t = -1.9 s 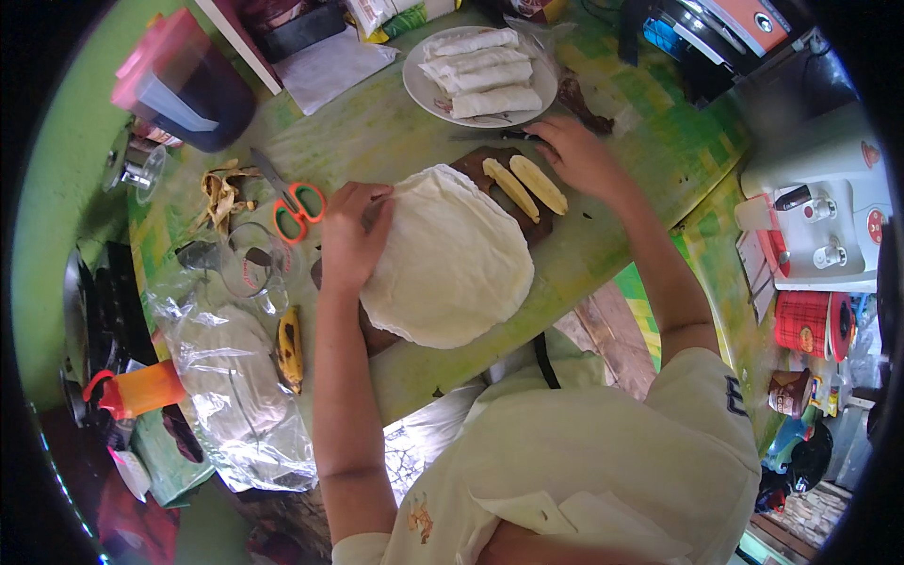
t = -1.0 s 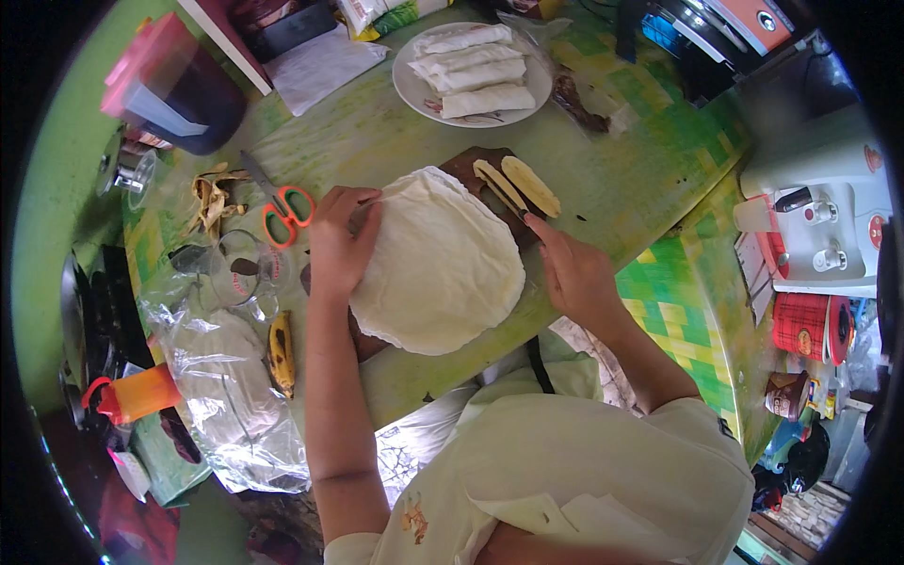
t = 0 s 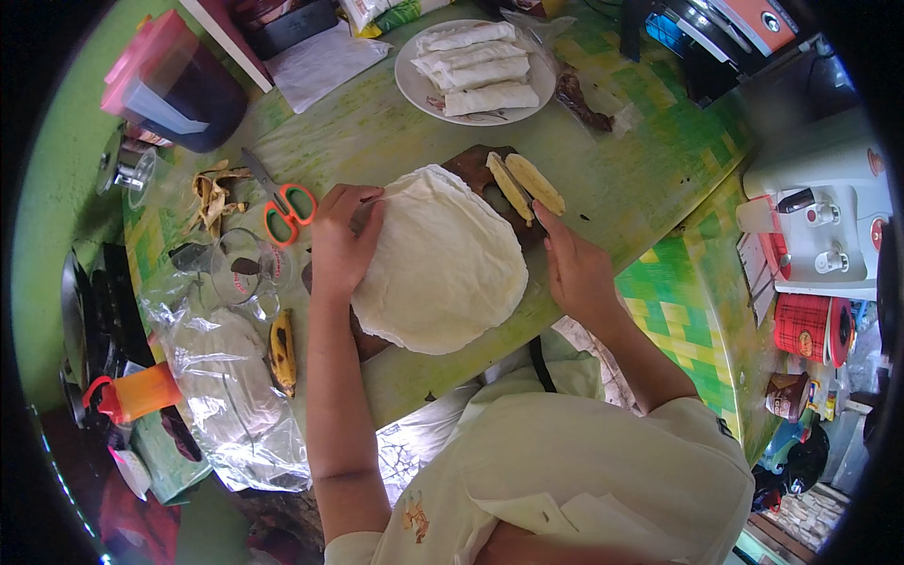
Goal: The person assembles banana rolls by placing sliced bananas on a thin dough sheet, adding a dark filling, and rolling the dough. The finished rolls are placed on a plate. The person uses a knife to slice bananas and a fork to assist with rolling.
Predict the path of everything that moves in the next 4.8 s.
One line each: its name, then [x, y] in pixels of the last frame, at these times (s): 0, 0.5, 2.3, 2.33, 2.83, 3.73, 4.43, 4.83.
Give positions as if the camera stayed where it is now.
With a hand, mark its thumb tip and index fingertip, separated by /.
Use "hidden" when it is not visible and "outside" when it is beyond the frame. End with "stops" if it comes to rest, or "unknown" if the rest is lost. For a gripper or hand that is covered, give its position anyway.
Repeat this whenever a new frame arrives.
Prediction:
small black-handled knife: [527, 196] [528, 198] [585, 155] [584, 153] [589, 161] [602, 182] [600, 177] [617, 184]
peeled banana slice: [535, 184] [535, 184] [557, 156] [555, 154] [542, 134] [479, 174] [487, 184] [481, 184]
left hand: [376, 205]/[375, 193] [376, 206]/[377, 192] [374, 212]/[374, 198] [375, 212]/[375, 197] [377, 206]/[376, 193] [383, 207]/[373, 175] [452, 194]/[465, 158] [468, 190]/[471, 166]
right hand: [546, 248]/[537, 201] [546, 259]/[537, 205] [573, 178]/[588, 145] [572, 172]/[588, 140] [549, 152]/[561, 135] [492, 189]/[482, 158] [605, 201]/[617, 184] [636, 200]/[631, 197]

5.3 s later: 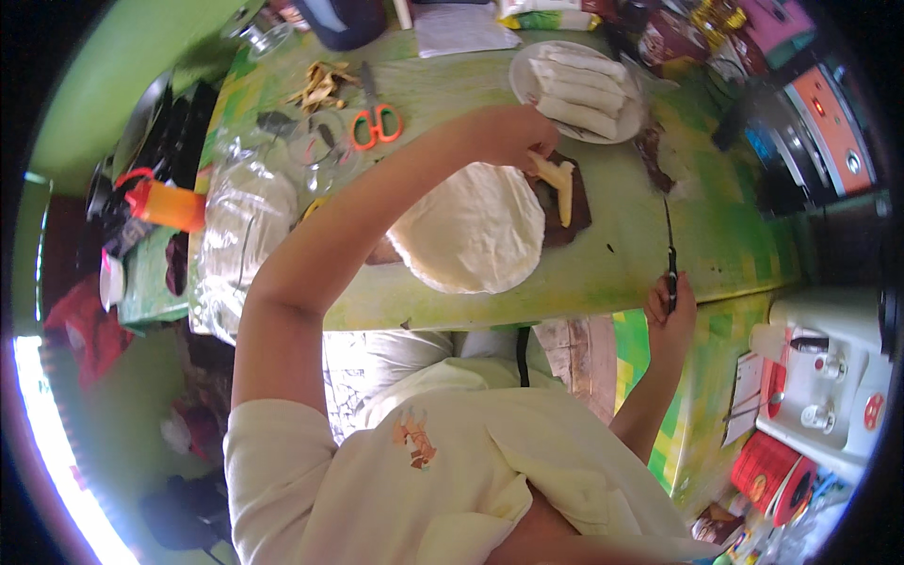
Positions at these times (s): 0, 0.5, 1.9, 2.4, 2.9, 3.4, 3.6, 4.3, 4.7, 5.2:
small black-handled knife: [671, 254] [631, 232] [395, 246] [398, 236] [396, 235] [396, 236] [396, 234] [402, 237] [406, 263] [411, 247]
peeled banana slice: [548, 171] [359, 254] [387, 228] [387, 227] [387, 227] [385, 226] [384, 226] [380, 234] [378, 234] [371, 235]
left hand: [529, 175]/[530, 155] [356, 263]/[356, 249] [389, 255]/[375, 230] stops
right hand: [680, 274]/[667, 275] [647, 257]/[634, 258] [417, 293]/[410, 244] [426, 294]/[410, 242] [430, 294]/[406, 242] [432, 295]/[407, 244] [429, 295]/[404, 242] [427, 296]/[413, 241] [420, 307]/[416, 257] [440, 281]/[427, 250]

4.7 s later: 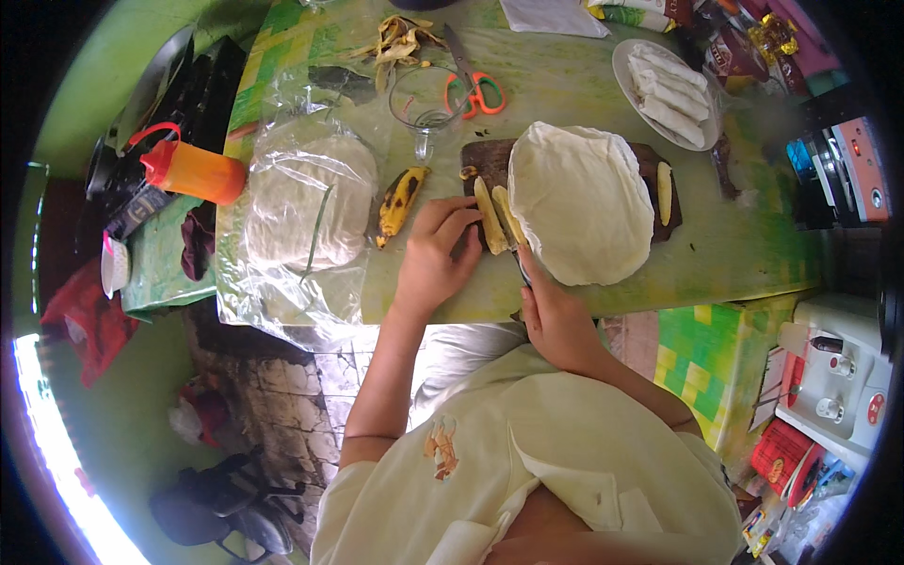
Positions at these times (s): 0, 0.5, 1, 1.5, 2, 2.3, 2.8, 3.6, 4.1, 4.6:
small black-handled knife: [514, 249] [534, 235] [574, 240] [669, 207] [715, 224] [717, 230] [703, 197] [696, 202] stops
peeled banana slice: [489, 215] [486, 216] [486, 216] [471, 207] [547, 203] [581, 227] [571, 226] stops
narrow peeled banana strip: [508, 215] [508, 215] [508, 215] [508, 215] [508, 215] [508, 215] [507, 233] [481, 214] [528, 185] [664, 201]
left hand: [469, 232]/[477, 214] [479, 253]/[469, 232] [485, 251]/[466, 219] [458, 227]/[447, 213] [535, 211]/[531, 189] [558, 241]/[569, 218] [501, 254]/[497, 214] [474, 231]/[468, 207] [514, 202]/[513, 175] [647, 187]/[663, 188]
right hand: [520, 295]/[524, 243] [560, 271]/[541, 236] [584, 280]/[574, 238] [660, 244]/[676, 206] [701, 249]/[720, 222] [702, 256]/[724, 229] [692, 225]/[711, 190] [680, 232]/[709, 200] [697, 247]/[731, 218] [705, 276]/[739, 246]

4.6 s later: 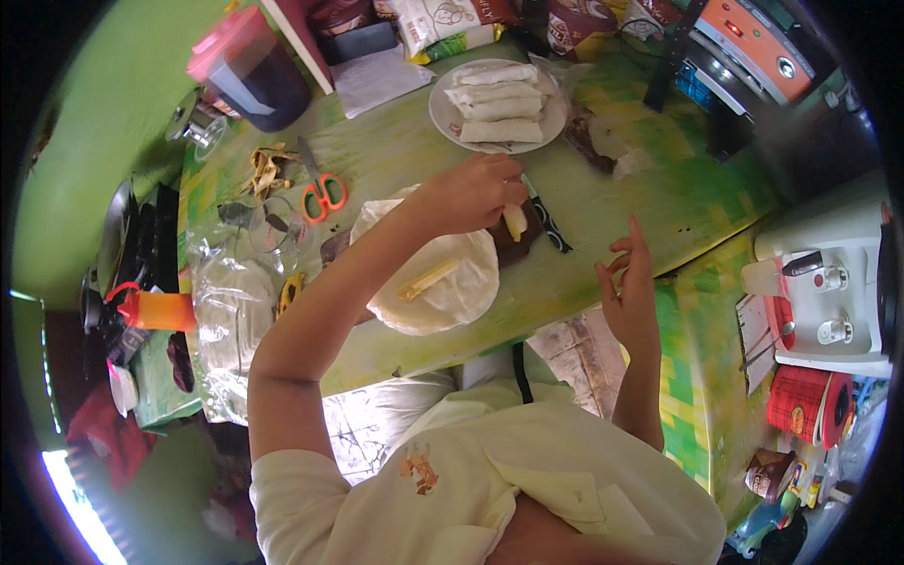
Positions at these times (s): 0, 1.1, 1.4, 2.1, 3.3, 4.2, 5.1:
narrow peeled banana strip: [511, 216] [495, 203] stops
plastic piping bag of chocolate filling: [586, 141] [607, 132] [495, 216] [456, 241] [460, 253] [467, 263] [475, 245]
left hand: [494, 210]/[511, 203] [448, 237]/[462, 203] [482, 227]/[489, 232] [447, 247]/[458, 247] [450, 267]/[449, 275] [471, 292]/[471, 277] [397, 278]/[399, 261]
right hand: [599, 267]/[628, 218] [610, 151]/[609, 141] [515, 251]/[513, 230] [488, 284]/[484, 262] [477, 288]/[478, 268] [484, 290]/[480, 285] [481, 272]/[483, 244]

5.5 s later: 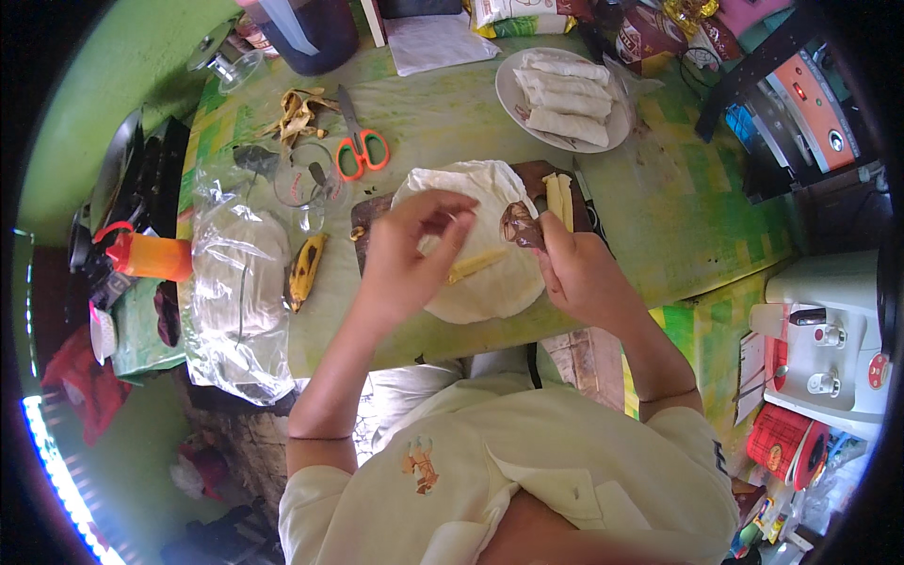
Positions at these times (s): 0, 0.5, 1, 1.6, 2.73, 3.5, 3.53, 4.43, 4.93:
plastic piping bag of chocolate filling: [521, 227] [521, 234] [525, 219] [496, 246] [467, 285] [467, 282] [467, 282] [469, 256] [477, 259]
left hand: [462, 217]/[466, 210] [495, 255]/[499, 243] [440, 185]/[443, 177] stops
right hand: [532, 254]/[542, 236] [532, 248]/[530, 232] [531, 235]/[539, 222] [503, 260]/[516, 249] [471, 293]/[486, 276] [481, 288]/[491, 274] [481, 286]/[491, 272] [478, 263]/[489, 250] [491, 271]/[498, 254]

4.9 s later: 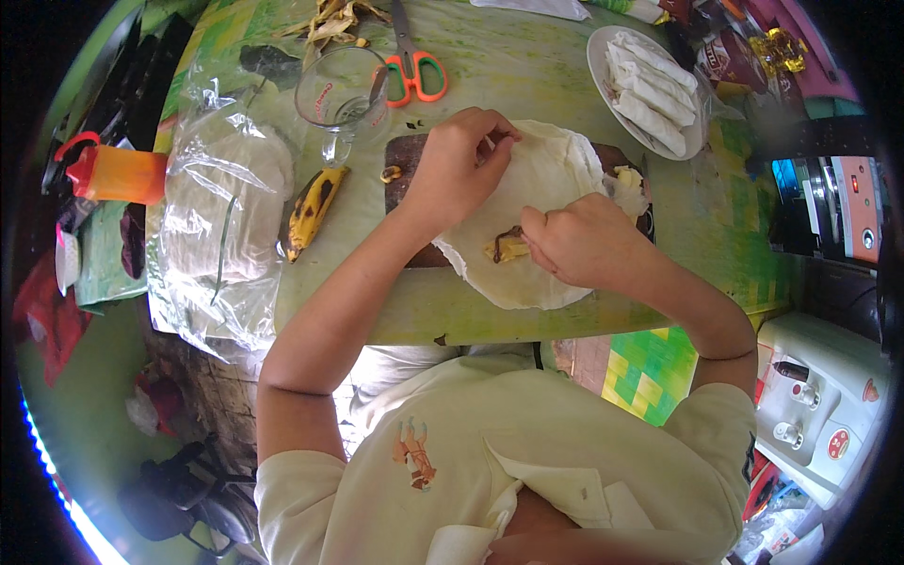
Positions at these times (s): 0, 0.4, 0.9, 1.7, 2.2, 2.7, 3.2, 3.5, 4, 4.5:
plastic piping bag of chocolate filling: [521, 233] [522, 239] [524, 252] [529, 259] [539, 254] [544, 249] [540, 244] [536, 239] [534, 235] [549, 235]
right hand: [534, 249]/[547, 233] [536, 256]/[548, 240] [539, 263]/[552, 254] [542, 271]/[557, 264] [555, 268]/[566, 258] [551, 262]/[568, 251] [536, 258]/[563, 248] [536, 249]/[563, 244] [536, 246]/[557, 239] [551, 249]/[569, 240]

